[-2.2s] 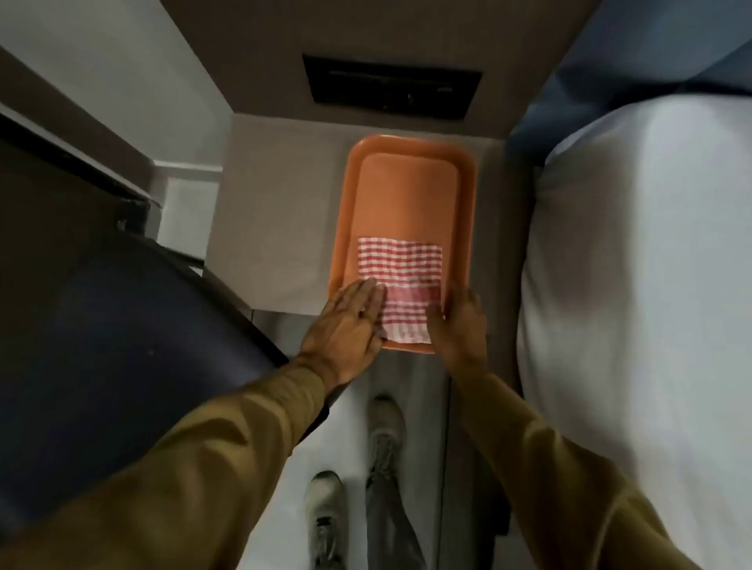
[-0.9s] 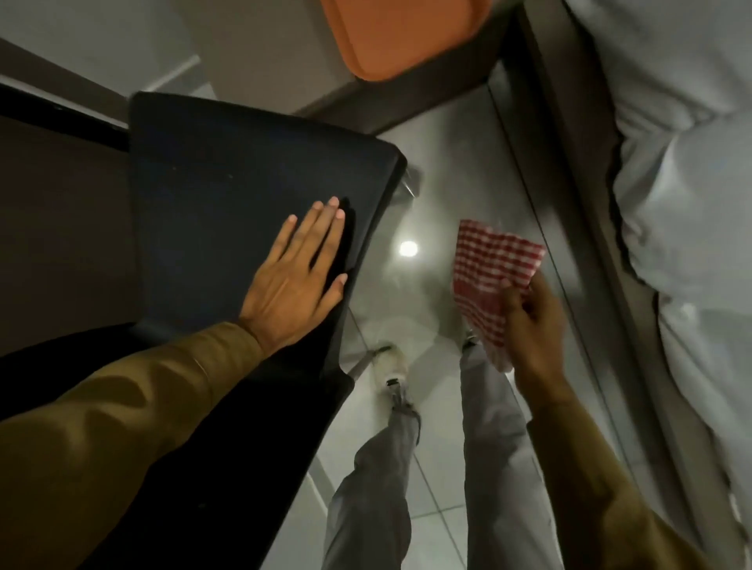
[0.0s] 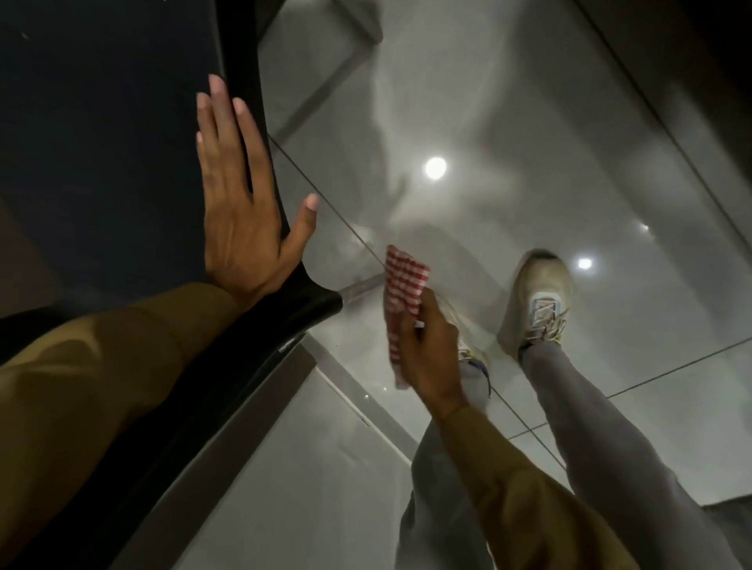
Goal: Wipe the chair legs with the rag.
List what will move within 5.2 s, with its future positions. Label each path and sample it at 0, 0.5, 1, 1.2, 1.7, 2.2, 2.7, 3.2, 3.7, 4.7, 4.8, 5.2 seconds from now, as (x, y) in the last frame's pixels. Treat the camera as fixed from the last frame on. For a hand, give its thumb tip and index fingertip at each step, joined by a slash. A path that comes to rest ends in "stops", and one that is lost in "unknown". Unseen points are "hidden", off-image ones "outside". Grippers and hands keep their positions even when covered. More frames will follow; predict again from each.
red and white checkered rag: (404, 300) (355, 289) (351, 289) (369, 286) (365, 288) (361, 291) (349, 293) (353, 294) (368, 279) (358, 288) (360, 284) (347, 293)
left hand: (307, 181)/(229, 105) (309, 184)/(243, 114) (310, 183)/(246, 112) (305, 182)/(246, 112) (298, 184)/(241, 113) (299, 181)/(236, 110) (303, 182)/(248, 107) (307, 183)/(259, 110) (306, 182)/(256, 108) (303, 180)/(266, 112) stops
right hand: (403, 304)/(402, 293) (368, 315)/(357, 300) (364, 321)/(354, 306) (396, 291)/(385, 294) (380, 294)/(369, 293) (375, 313)/(368, 300) (368, 327)/(356, 312) (361, 324)/(352, 292) (366, 276)/(361, 274) (364, 289)/(350, 287) (366, 279)/(357, 274) (351, 304)/(336, 294)

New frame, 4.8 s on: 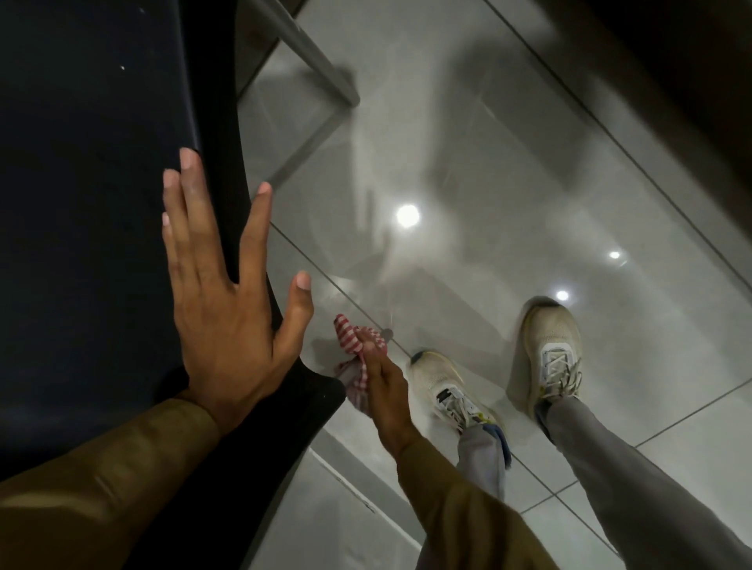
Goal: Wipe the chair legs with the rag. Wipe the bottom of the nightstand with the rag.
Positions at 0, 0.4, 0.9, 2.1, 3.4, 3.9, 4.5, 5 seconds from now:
red and white checkered rag: (358, 355) (347, 371) (345, 366) (398, 258) outside (308, 1) (299, 5) (301, 23)
left hand: (297, 257)/(248, 182) (297, 256)/(248, 180) (299, 256)/(247, 180) outside outside outside outside outside
right hand: (365, 349)/(353, 344) (353, 386)/(334, 373) (350, 374)/(329, 369) (417, 247)/(393, 256) outside outside/(292, 3) outside (307, 16)/(300, 19)

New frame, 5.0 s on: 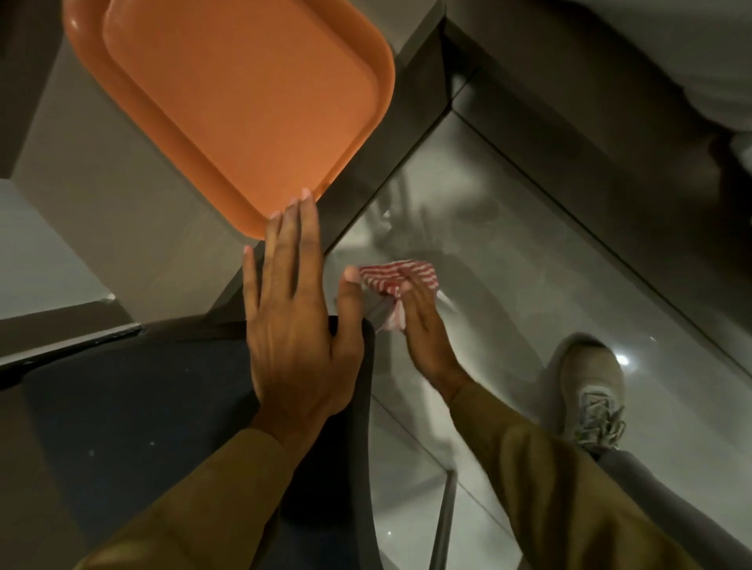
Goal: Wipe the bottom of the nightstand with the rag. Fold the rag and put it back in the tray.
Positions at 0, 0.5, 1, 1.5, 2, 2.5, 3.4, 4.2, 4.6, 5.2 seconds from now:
red and white checkered rag: (397, 286) (383, 294) (382, 302) (403, 287) (382, 296) (380, 300) (400, 315) (283, 151) (232, 54) (140, 12)
left hand: (341, 269)/(300, 199) (343, 271)/(298, 201) (340, 272)/(298, 197) (337, 268)/(293, 199) (338, 268)/(304, 198) (341, 272)/(309, 204) (339, 254)/(288, 197) (284, 160)/(207, 90) (161, 75)/(196, 64) (32, 41)/(85, 34)
right hand: (405, 289)/(395, 273) (385, 322)/(376, 290) (389, 326)/(369, 299) (413, 291)/(391, 277) (389, 311)/(363, 290) (381, 321)/(357, 298) (418, 285)/(385, 288) (303, 79)/(310, 73) outside outside

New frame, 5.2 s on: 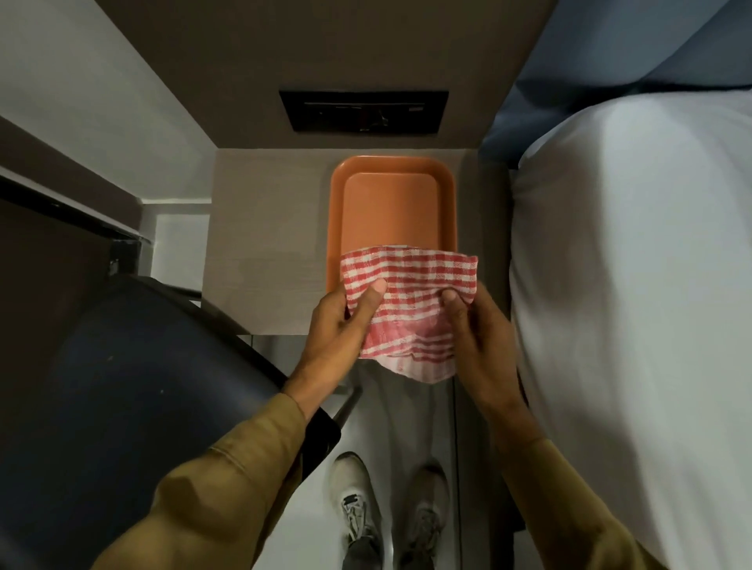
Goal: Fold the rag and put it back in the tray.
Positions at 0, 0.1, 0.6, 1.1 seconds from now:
red and white checkered rag: (410, 309) (407, 319) (395, 300) (395, 300)
left hand: (375, 288)/(383, 279) (383, 294)/(386, 282) (378, 313)/(350, 259) (369, 313)/(370, 296)
right hand: (451, 300)/(443, 283) (444, 299)/(435, 286) (422, 302)/(429, 272) (416, 295)/(420, 287)

